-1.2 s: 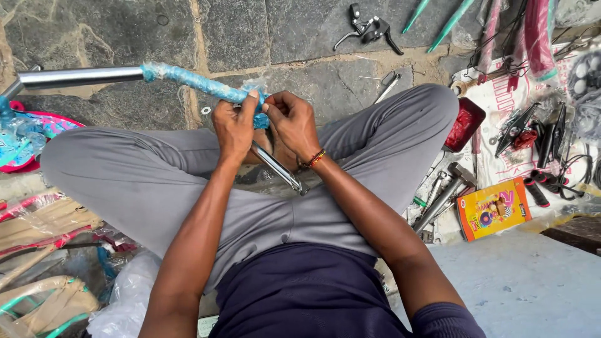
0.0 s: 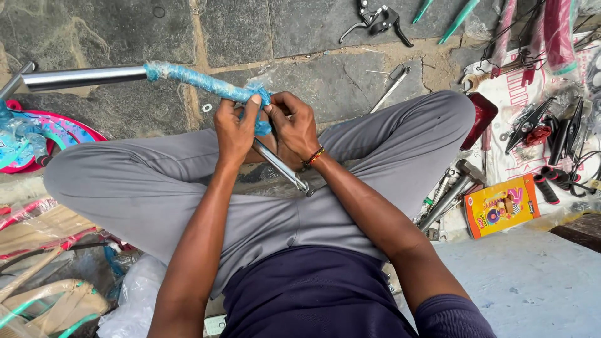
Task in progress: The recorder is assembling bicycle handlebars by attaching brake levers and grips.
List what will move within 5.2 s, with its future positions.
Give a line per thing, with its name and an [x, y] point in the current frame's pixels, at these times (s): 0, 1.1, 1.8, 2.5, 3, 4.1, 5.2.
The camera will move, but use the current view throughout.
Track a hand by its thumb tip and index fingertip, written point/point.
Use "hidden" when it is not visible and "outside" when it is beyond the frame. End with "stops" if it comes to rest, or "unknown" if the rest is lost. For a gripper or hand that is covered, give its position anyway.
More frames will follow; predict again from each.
chrome handlebar with blue wrapping and stem: [224, 89] [219, 105] [239, 84] [242, 76] [238, 73] [244, 82] [231, 82]
thin metal pin: [377, 71] hidden hidden hidden [296, 104] [289, 103] [286, 106]
left hand: [259, 99]/[253, 96] [253, 108]/[247, 108] [273, 101]/[264, 84] [275, 86]/[274, 97] [273, 83]/[275, 95] [278, 103]/[272, 94] [270, 99]/[267, 100]
right hand: [269, 106]/[273, 101] [368, 83]/[371, 78] [352, 66]/[354, 70] [298, 109]/[297, 104] [297, 111]/[288, 108] [291, 101]/[298, 102] [290, 109]/[291, 108]

